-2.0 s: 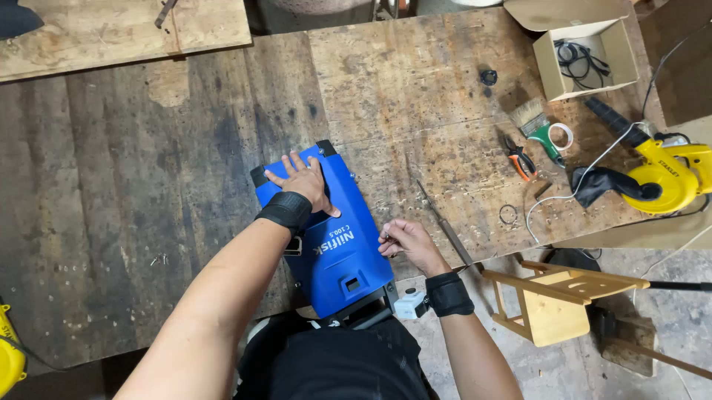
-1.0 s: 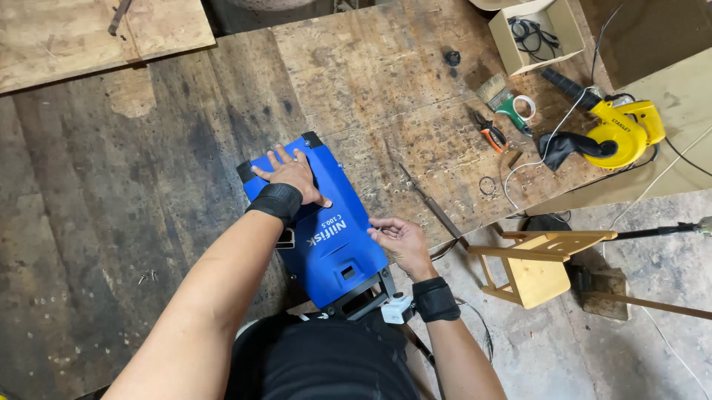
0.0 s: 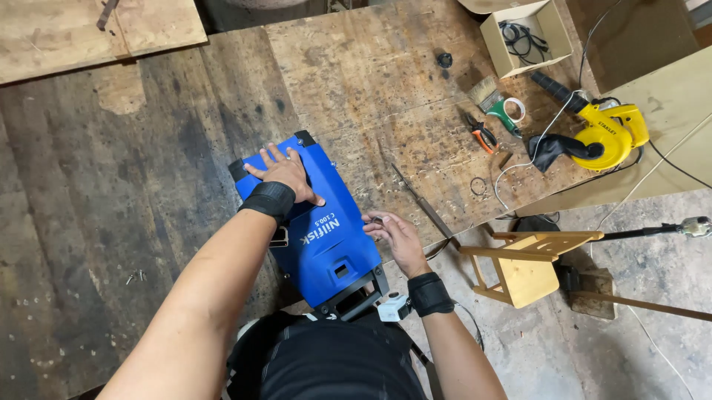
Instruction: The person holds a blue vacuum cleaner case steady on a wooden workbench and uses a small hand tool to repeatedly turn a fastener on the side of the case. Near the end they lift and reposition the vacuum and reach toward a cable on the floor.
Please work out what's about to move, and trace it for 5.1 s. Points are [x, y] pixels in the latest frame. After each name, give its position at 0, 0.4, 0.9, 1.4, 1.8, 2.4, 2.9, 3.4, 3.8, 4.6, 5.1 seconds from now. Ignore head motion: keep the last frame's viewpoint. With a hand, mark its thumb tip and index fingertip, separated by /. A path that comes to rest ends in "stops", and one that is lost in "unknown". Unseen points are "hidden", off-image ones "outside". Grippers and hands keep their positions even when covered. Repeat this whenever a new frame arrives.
small metal hex key: [375, 221] [374, 224] [377, 221] [377, 215] [376, 213] [375, 211] [373, 212] [373, 218] [369, 212] [367, 212] [368, 203]
right hand: [386, 215]/[369, 214] [372, 214]/[366, 218] [370, 217]/[369, 220] [375, 217]/[371, 208] [385, 210]/[375, 198] [387, 202]/[373, 201] [374, 201]/[368, 210] [368, 217]/[367, 214] [374, 209]/[365, 206] [357, 216]/[360, 211] [375, 199]/[364, 190]

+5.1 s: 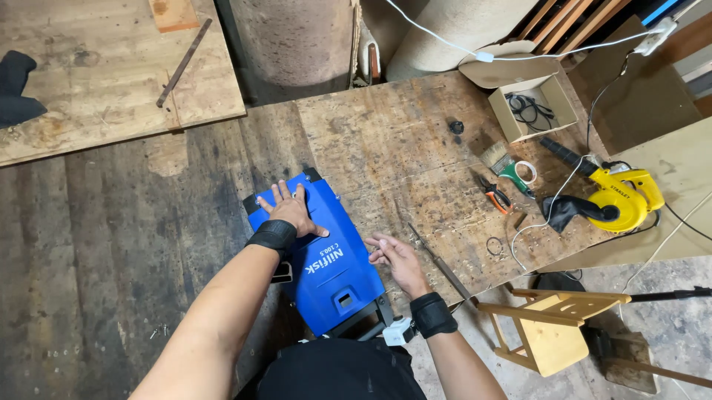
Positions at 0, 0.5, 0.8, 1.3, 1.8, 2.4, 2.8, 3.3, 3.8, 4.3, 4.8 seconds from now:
blue Nilfisk machine case: [318, 256] [317, 256] [316, 255] [317, 255] [318, 255] [302, 258] [295, 261] [291, 253] [291, 248] [294, 245] [312, 234]
small metal hex key: [377, 246] [378, 244] [376, 244] [379, 244] [385, 252] [398, 261] [406, 258] [397, 260] [391, 275] [409, 276] hidden
right hand: [383, 242]/[373, 234] [386, 240]/[377, 230] [387, 237]/[377, 228] [390, 235]/[375, 240] [386, 237]/[382, 255] [399, 247]/[395, 259] [406, 256]/[401, 264] [399, 255]/[394, 263] [392, 268]/[388, 277] [410, 267]/[405, 275] [429, 243]/[423, 245]

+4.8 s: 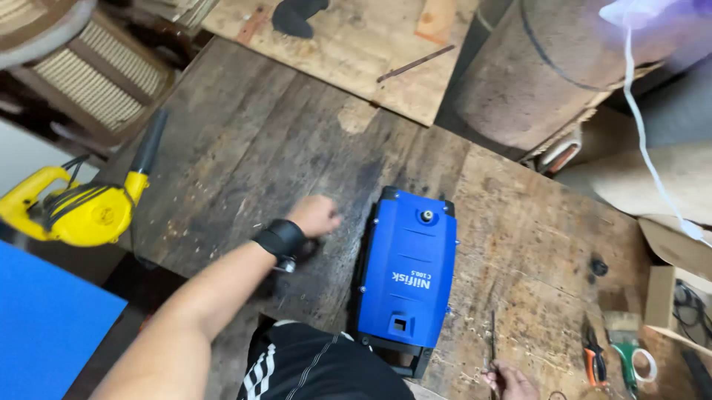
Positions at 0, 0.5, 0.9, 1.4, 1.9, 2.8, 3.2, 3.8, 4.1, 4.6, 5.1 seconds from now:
blue Nilfisk machine case: [408, 276] [408, 276] [408, 276] [399, 274] [391, 270] [394, 284] [396, 283] [398, 281] [395, 281] [395, 281] [406, 276]
small metal hex key: hidden hidden hidden [467, 325] [467, 360] [469, 290] [469, 282] [469, 280] [469, 280] [470, 281] [480, 283]
left hand: [340, 220]/[330, 218] [238, 242]/[235, 239] [260, 215]/[255, 207] [424, 253]/[432, 207] [424, 267]/[439, 208] [420, 288]/[461, 243] [422, 286]/[462, 241] [424, 280]/[465, 239] [422, 285]/[463, 241] [416, 287]/[452, 233] [406, 291]/[433, 226]
right hand: [504, 365]/[495, 363] [480, 317]/[480, 310] [484, 317]/[483, 311] [465, 323]/[466, 318] [468, 361]/[468, 356] [465, 292]/[469, 289] [466, 285]/[469, 281] [468, 283]/[471, 281] [468, 283]/[473, 283] [467, 283]/[472, 282] [484, 287]/[481, 278]

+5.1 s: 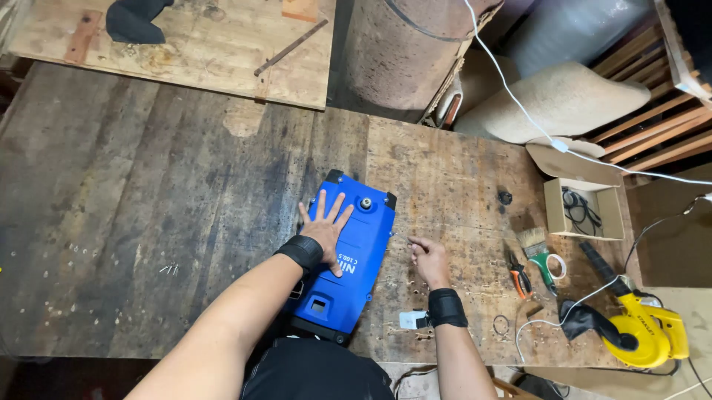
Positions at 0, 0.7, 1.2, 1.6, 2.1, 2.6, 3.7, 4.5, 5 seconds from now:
small metal hex key: [409, 243] [410, 244] [411, 243] [411, 242] [412, 235] [412, 221] hidden [386, 257] [407, 241]
right hand: [414, 245]/[409, 237] [413, 247]/[411, 242] [412, 244]/[413, 240] [412, 245]/[411, 239] [415, 240]/[413, 233] [411, 223]/[413, 218] [381, 263]/[374, 239] [383, 259]/[386, 253] [409, 239]/[408, 236]

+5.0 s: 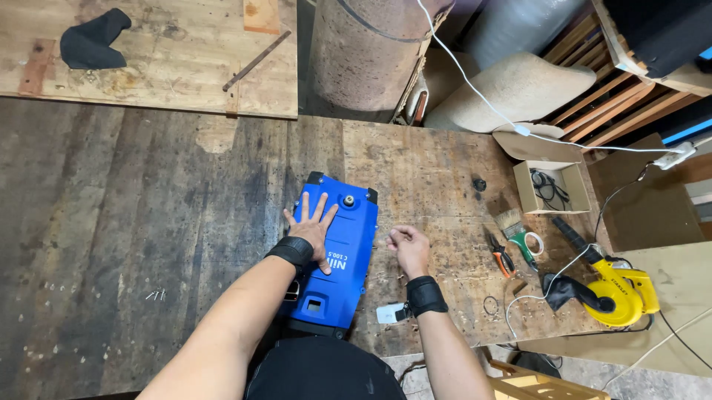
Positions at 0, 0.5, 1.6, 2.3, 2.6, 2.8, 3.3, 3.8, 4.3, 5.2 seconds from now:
small metal hex key: [392, 233] [390, 229] [389, 232] [389, 232] [389, 231] [389, 231] [387, 233] [389, 231] [397, 227] [376, 211]
right hand: [393, 231]/[392, 229] [403, 228]/[401, 226] [403, 237]/[402, 236] [403, 237]/[403, 236] [403, 237]/[402, 236] [402, 238]/[401, 236] [400, 241]/[398, 239] [401, 237]/[400, 235] [404, 224]/[403, 222] [373, 215]/[372, 198]

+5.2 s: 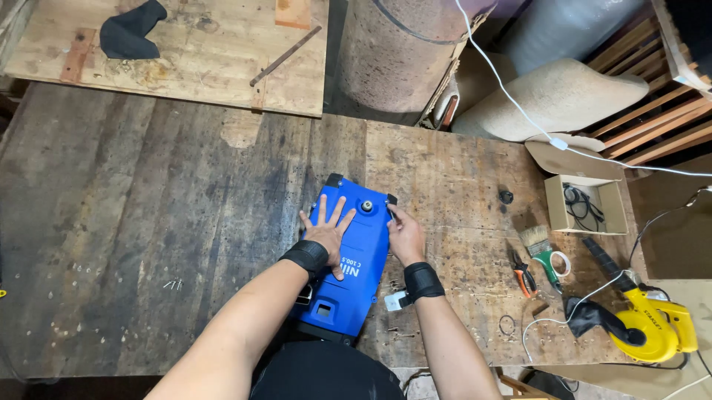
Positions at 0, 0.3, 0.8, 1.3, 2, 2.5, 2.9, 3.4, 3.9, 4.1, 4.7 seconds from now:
small metal hex key: [393, 219] [378, 227] [388, 243] [398, 259] [409, 240] [398, 221] [380, 242] [405, 246] [402, 230] stops
right hand: [390, 223]/[390, 206] [381, 232]/[375, 217] [381, 252]/[375, 248] [392, 258]/[393, 253] [415, 234]/[418, 226] [393, 220]/[395, 210] [386, 242]/[384, 239] [401, 245]/[404, 244] [410, 229]/[406, 223] stops

